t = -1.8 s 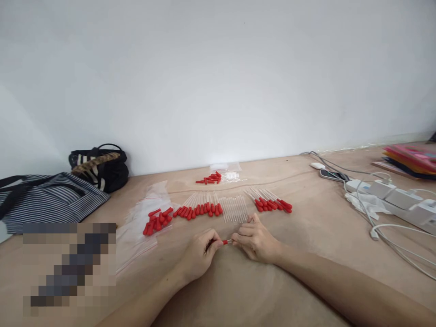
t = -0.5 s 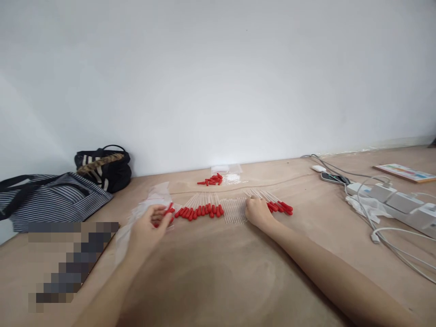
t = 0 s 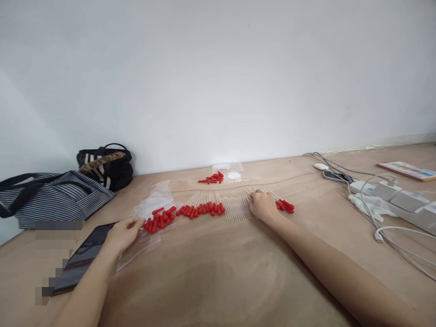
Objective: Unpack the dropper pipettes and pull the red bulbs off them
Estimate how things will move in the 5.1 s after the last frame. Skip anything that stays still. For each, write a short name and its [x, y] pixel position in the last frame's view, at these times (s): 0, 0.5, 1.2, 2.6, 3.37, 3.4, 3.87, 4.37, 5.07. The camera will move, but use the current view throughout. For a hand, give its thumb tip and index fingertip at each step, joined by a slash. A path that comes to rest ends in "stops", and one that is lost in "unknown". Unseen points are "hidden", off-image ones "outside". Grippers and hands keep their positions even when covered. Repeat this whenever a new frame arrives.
red rubber bulb: [260, 206] [260, 206] [243, 222] [216, 231] [212, 225] [211, 224] [145, 213] [146, 220] [146, 220]
clear glass pipette tube: [253, 196] [253, 196] [246, 205] [237, 231] [250, 203] stops
right hand: [253, 200]/[253, 203] [257, 194]/[262, 198] [241, 211]/[245, 216] [243, 231]/[242, 235] [255, 203]/[252, 205] [255, 204]/[252, 205] [253, 204]/[251, 204] [263, 195]/[262, 198] [262, 198]/[265, 204]

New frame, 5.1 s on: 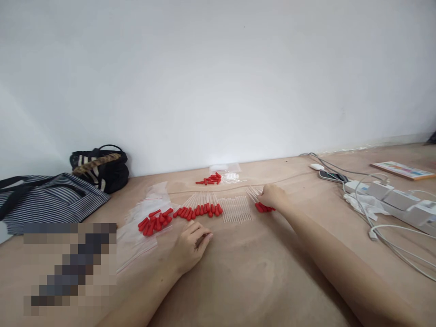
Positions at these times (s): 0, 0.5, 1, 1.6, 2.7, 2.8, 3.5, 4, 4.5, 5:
red rubber bulb: [259, 207] [230, 233] [223, 234] [227, 237] [201, 215] [175, 208] [150, 217] hidden hidden hidden
clear glass pipette tube: [253, 197] [239, 214] [235, 231] [234, 237] [249, 205] [249, 205] [249, 206] [250, 206] hidden hidden
red rubber bulb: hidden [259, 206] [259, 206] [259, 206] hidden hidden hidden [260, 208] [248, 213] [220, 234]
clear glass pipette tube: hidden [251, 196] [251, 196] [251, 196] hidden hidden hidden [253, 197] [241, 198] [238, 224]
left hand: [211, 234]/[212, 238] [228, 240]/[230, 229] [223, 235]/[228, 234] [224, 236]/[223, 245] [204, 218]/[204, 215] [179, 210]/[179, 208] [158, 205]/[158, 205] [227, 253]/[234, 253] [227, 242]/[232, 235] [223, 236]/[228, 233]
right hand: [259, 199]/[262, 204] [231, 227]/[233, 231] [238, 234]/[234, 225] [235, 235]/[236, 239] [252, 203]/[250, 204] [251, 204]/[250, 203] [251, 204]/[249, 204] [259, 206]/[260, 208] [244, 204]/[249, 215] [240, 227]/[240, 213]

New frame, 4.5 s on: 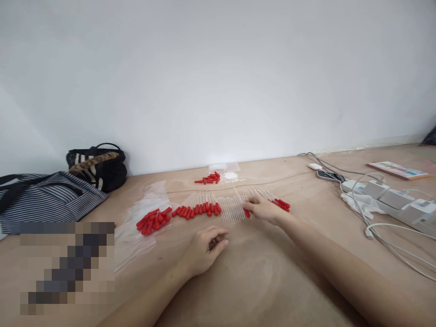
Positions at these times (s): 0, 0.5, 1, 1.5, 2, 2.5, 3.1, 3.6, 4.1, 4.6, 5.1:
red rubber bulb: [247, 213] [219, 233] [228, 237] [223, 235] [211, 226] [152, 208] hidden hidden hidden hidden hidden
clear glass pipette tube: [240, 197] [236, 223] [236, 237] [233, 236] [251, 202] [251, 204] [250, 206] [250, 206] hidden hidden hidden
red rubber bulb: hidden hidden [260, 206] [260, 206] [260, 206] [260, 206] [260, 206] [259, 207] [233, 234] [226, 234] [227, 237]
clear glass pipette tube: hidden hidden [253, 196] [253, 196] [253, 196] [253, 196] [253, 196] [252, 197] [240, 214] [234, 233] [233, 237]
left hand: [225, 241]/[231, 234] [222, 235]/[227, 232] [225, 237]/[227, 244] [220, 234]/[221, 244] [213, 230]/[218, 224] [153, 212]/[150, 211] [186, 215]/[187, 214] [216, 243]/[222, 243] [231, 241]/[234, 226] [226, 235]/[229, 235] [222, 237]/[220, 246]
right hand: [243, 204]/[247, 214] [239, 226]/[239, 212] [236, 239]/[241, 243] [240, 237]/[243, 242] [250, 198]/[251, 203] [250, 200]/[250, 200] [261, 194]/[261, 196] [254, 201]/[258, 205] [235, 225]/[237, 221] [234, 237]/[232, 231] [234, 234]/[237, 238]

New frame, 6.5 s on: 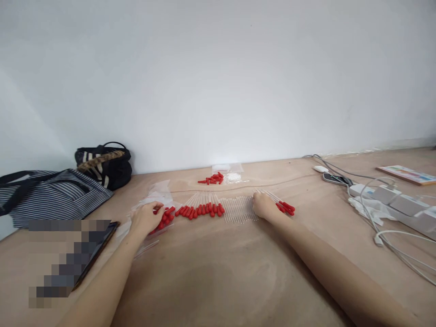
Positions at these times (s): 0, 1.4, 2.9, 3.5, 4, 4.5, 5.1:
red rubber bulb: hidden [235, 235] [217, 232] [197, 216] [162, 215] hidden hidden
clear glass pipette tube: hidden [249, 226] [255, 222] [256, 204] [257, 205] [257, 206] hidden
red rubber bulb: hidden [263, 207] [263, 207] hidden hidden [264, 211] [251, 219]
clear glass pipette tube: hidden [258, 197] [258, 197] hidden hidden [259, 199] [246, 202]
left hand: [163, 207]/[164, 207] [229, 241]/[233, 226] [218, 233]/[218, 245] [198, 219]/[200, 215] [166, 213]/[163, 211] [218, 244]/[221, 244] [226, 239]/[228, 233]
right hand: [258, 204]/[255, 203] [241, 231]/[247, 228] [255, 223]/[251, 226] [254, 197]/[254, 201] [256, 197]/[255, 197] [262, 207]/[267, 213] [249, 211]/[251, 223]

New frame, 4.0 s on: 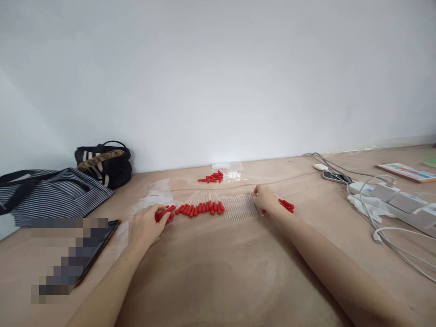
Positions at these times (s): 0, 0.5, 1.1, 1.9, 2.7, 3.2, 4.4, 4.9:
red rubber bulb: hidden [263, 209] [250, 216] [227, 235] [216, 231] [215, 227] [145, 219] hidden
clear glass pipette tube: hidden [258, 197] [245, 200] [238, 233] [264, 198] [259, 203] stops
left hand: [166, 212]/[163, 209] [218, 241]/[221, 242] [225, 237]/[228, 231] [229, 238]/[235, 234] [215, 230]/[219, 233] [214, 231]/[217, 226] [144, 209]/[141, 214] [214, 231]/[216, 232]
right hand: [255, 195]/[255, 196] [261, 205]/[267, 211] [248, 209]/[250, 221] [238, 234]/[233, 232] [267, 200]/[266, 205] [258, 196]/[258, 198] [266, 196]/[269, 203] [264, 201]/[266, 203]

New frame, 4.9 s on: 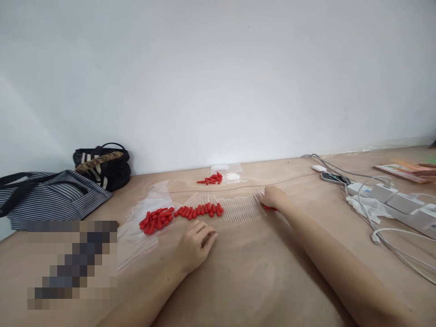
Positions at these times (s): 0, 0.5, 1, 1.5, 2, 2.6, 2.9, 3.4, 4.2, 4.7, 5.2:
red rubber bulb: [267, 207] [247, 231] [222, 234] [230, 238] [225, 236] [181, 211] [147, 215] [144, 221] hidden hidden hidden
clear glass pipette tube: [261, 197] [246, 210] [239, 228] [238, 237] [237, 236] [260, 204] [260, 204] [261, 205] [259, 204] hidden hidden
dropper pipette with red bulb: hidden [270, 202] [270, 202] [270, 202] [270, 202] hidden hidden hidden [264, 205] [241, 222] [230, 233]
left hand: [213, 233]/[215, 234] [227, 240]/[228, 236] [225, 237]/[229, 236] [228, 239]/[231, 240] [219, 235]/[222, 241] [182, 216]/[182, 207] [148, 218]/[146, 215] [142, 214]/[138, 216] [223, 240]/[226, 244] [230, 237]/[231, 226] [228, 238]/[233, 235]
right hand: [264, 203]/[265, 204] [244, 217]/[243, 211] [245, 227]/[244, 220] [238, 238]/[235, 238] [247, 235]/[244, 236] [259, 199]/[260, 203] [259, 202]/[259, 204] [262, 201]/[260, 202] [264, 204]/[266, 206] [239, 216]/[245, 231] [243, 237]/[239, 228]

